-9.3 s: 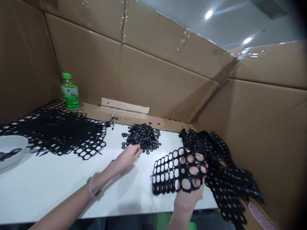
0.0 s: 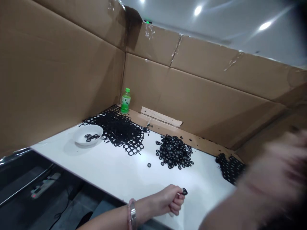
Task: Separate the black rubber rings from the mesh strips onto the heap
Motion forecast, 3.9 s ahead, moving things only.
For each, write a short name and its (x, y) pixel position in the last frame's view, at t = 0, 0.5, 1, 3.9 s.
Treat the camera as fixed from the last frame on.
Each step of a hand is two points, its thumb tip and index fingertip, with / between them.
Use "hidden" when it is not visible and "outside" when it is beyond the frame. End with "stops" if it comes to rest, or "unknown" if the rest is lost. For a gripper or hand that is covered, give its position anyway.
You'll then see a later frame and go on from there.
pink pen-shaped craft knife: hidden (144, 93) (175, 110) outside
handful of black rubber rings: (184, 192) (185, 179) (186, 170) hidden

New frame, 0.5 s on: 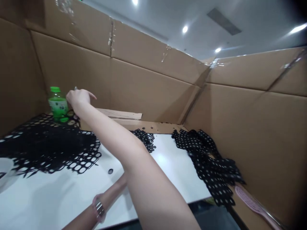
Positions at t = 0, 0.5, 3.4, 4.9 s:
black rubber strip filled with rings: hidden hidden (220, 116) (159, 175)
pink pen-shaped craft knife: (76, 91) (124, 104) (236, 102) (182, 192)
handful of black rubber rings: (149, 165) (149, 156) hidden hidden
right hand: (81, 91)/(86, 97) (127, 102)/(130, 96) (236, 99)/(241, 94) (170, 179)/(180, 183)

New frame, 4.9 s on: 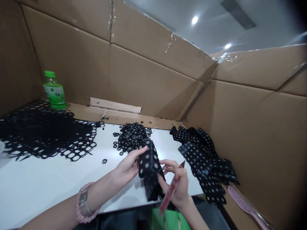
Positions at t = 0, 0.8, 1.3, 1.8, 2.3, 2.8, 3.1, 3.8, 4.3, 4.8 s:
black rubber strip filled with rings: (151, 169) (133, 177) (119, 182) (117, 177) (122, 177) (138, 182) stops
pink pen-shaped craft knife: (172, 188) (187, 141) (151, 177) (146, 155) (146, 182) (164, 166) (141, 155) (133, 162) (126, 166) (126, 167)
single black rubber ring: hidden hidden hidden (146, 143) (151, 156) stops
right hand: (161, 173)/(171, 179) (183, 135)/(190, 131) (147, 168)/(149, 167) (143, 148)/(147, 144) (140, 181)/(144, 172) (157, 161)/(162, 158) (137, 145)/(130, 148) (118, 165)/(122, 168) (115, 168)/(120, 171) (113, 168)/(118, 173)

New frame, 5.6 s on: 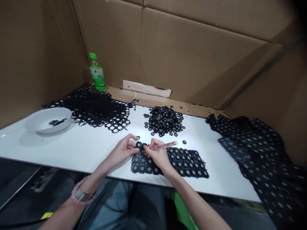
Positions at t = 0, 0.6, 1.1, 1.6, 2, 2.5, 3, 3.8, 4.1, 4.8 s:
pink pen-shaped craft knife: (163, 146) (158, 152) (164, 148) (164, 148) (160, 148) (163, 149) (159, 151) (164, 143) (165, 140) (165, 140)
left hand: (139, 149)/(137, 142) (140, 148)/(133, 141) (137, 149)/(134, 143) (135, 155)/(133, 145) (136, 153)/(130, 146) (137, 156)/(133, 149) (134, 163)/(133, 154) (135, 163)/(133, 158) (140, 146)/(138, 144) (144, 145)/(141, 150)
right hand: (145, 146)/(151, 150) (143, 148)/(149, 155) (148, 141)/(154, 147) (145, 148)/(152, 152) (144, 151)/(149, 154) (146, 148)/(153, 152) (141, 155)/(148, 159) (147, 146)/(154, 149) (151, 135)/(157, 140) (150, 141)/(155, 144)

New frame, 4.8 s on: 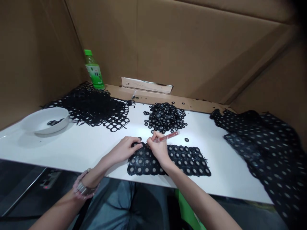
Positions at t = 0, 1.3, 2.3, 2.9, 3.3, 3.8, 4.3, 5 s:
pink pen-shaped craft knife: (165, 138) (164, 143) (160, 148) (167, 147) (164, 148) (166, 147) (163, 150) (156, 158)
left hand: (143, 144)/(141, 150) (142, 149)/(136, 154) (142, 149)/(139, 154) (140, 157)/(140, 147) (139, 156)/(141, 149) (141, 157)/(142, 149) (137, 169)/(140, 152) (138, 166)/(137, 150)
right hand: (150, 140)/(154, 143) (149, 146)/(154, 149) (147, 148)/(151, 152) (149, 150)/(155, 153) (146, 151)/(152, 155) (148, 151)/(153, 154) (146, 156)/(152, 160) (142, 161)/(148, 166)

